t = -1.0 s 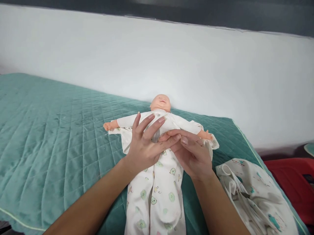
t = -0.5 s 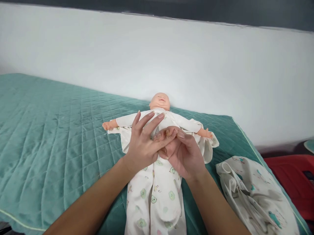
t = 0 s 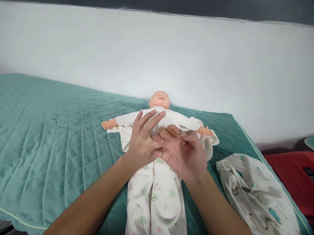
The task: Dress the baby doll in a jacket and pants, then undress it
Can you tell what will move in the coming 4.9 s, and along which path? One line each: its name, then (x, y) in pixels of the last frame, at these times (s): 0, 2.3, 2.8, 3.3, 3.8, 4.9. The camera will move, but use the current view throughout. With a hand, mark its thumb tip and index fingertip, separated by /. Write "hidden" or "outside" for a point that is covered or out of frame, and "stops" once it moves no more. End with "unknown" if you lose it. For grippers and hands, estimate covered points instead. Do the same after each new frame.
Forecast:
white baby pants with light green print: (156, 191) (156, 191) (156, 191) (152, 172) (151, 181) (154, 200)
left hand: (170, 143)/(171, 134) (161, 134)/(167, 127) (145, 115)/(144, 118) (155, 121)/(154, 111) (153, 125)/(159, 124) (140, 143)/(141, 145)
right hand: (179, 130)/(181, 138) (172, 132)/(167, 129) (170, 126)/(171, 115) (161, 134)/(171, 113) (159, 138)/(166, 119) (170, 149)/(175, 151)

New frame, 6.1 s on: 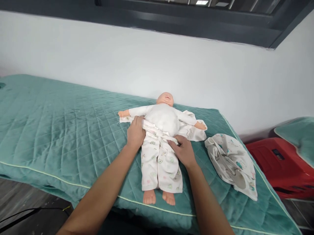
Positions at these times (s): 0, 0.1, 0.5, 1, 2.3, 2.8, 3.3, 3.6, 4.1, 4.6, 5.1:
baby doll: (163, 119) (162, 119) (161, 119) (161, 119) (161, 112) (162, 113) (162, 117) stops
white baby pants with light green print: (160, 158) (159, 159) (160, 161) (160, 161) (156, 147) (157, 147) (158, 153) (157, 156) (158, 159) (158, 161) (156, 161)
left hand: (140, 127)/(145, 119) (140, 127)/(144, 119) (136, 141)/(143, 133) (140, 139)/(147, 130) (146, 125)/(150, 121) (146, 125)/(150, 121) (142, 144)/(147, 139) (141, 145)/(146, 140) (140, 146)/(144, 144) (142, 164)/(144, 158) (153, 182)/(150, 151)
right hand: (168, 139)/(173, 146) (168, 139)/(172, 145) (169, 138)/(174, 144) (171, 136)/(176, 142) (166, 134)/(172, 136) (166, 134)/(173, 137) (169, 133)/(174, 136) (168, 141)/(175, 149) (166, 151)/(170, 159) (167, 150)/(169, 155) (155, 181)/(162, 171)

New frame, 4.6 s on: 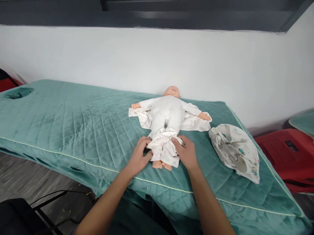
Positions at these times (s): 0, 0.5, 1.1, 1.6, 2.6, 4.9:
baby doll: (168, 111) (168, 111) (168, 111) (168, 111) hidden (123, 102)
white baby pants with light green print: (164, 146) (163, 147) (166, 150) (164, 187) (149, 145) (132, 133)
left hand: (151, 150)/(152, 146) (160, 166)/(157, 140) (160, 156)/(159, 137) (124, 217)/(148, 187) (102, 53)/(91, 80) unknown
right hand: (172, 138)/(174, 144) (163, 163)/(169, 156) (175, 158)/(175, 158) (183, 163)/(187, 173) unknown

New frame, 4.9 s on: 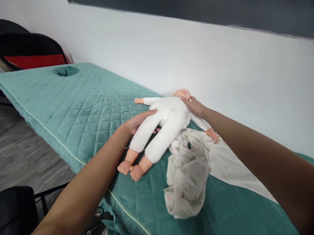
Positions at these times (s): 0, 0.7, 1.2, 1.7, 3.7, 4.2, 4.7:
baby doll: (169, 116) (161, 112) stops
white baby pants with light green print: (186, 173) (186, 173) (190, 187) (261, 234) hidden hidden hidden
white baby jacket with light green print: (233, 166) (233, 166) (214, 153) (229, 198) hidden hidden hidden
right hand: (180, 96)/(183, 98) (226, 125)/(227, 136) (244, 164)/(241, 161) outside (269, 221)/(252, 211) (267, 219)/(250, 209) (266, 220)/(250, 209)

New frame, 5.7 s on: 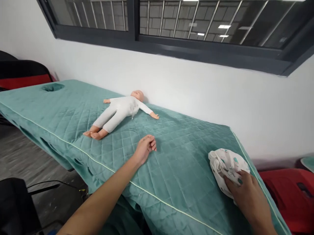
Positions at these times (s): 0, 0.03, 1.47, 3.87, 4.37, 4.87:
white baby jacket with teal print: hidden hidden (169, 141) (157, 139) (158, 139) (159, 139)
white baby pants with teal print: hidden hidden (180, 141) (197, 150) (203, 161) (210, 172)
left hand: (155, 136)/(152, 142) (154, 136)/(151, 141) (160, 141)/(157, 137) (148, 117)/(152, 116) unknown

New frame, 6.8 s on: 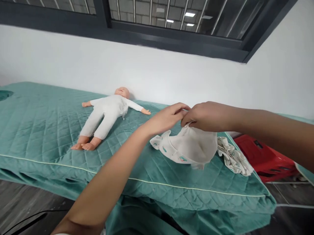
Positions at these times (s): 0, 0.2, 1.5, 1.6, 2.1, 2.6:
white baby jacket with teal print: (189, 145) (189, 134) (194, 134) (192, 130) (198, 145) (166, 149)
left hand: (186, 111)/(192, 113) (195, 123)/(194, 121) (179, 84)/(184, 84) (167, 89)/(175, 86) (146, 108)/(149, 108) (156, 136)/(157, 134)
right hand: (185, 117)/(180, 114) (199, 110)/(189, 110) (211, 92)/(212, 103) (218, 97)/(215, 100) (241, 116)/(232, 120) (164, 141)/(165, 133)

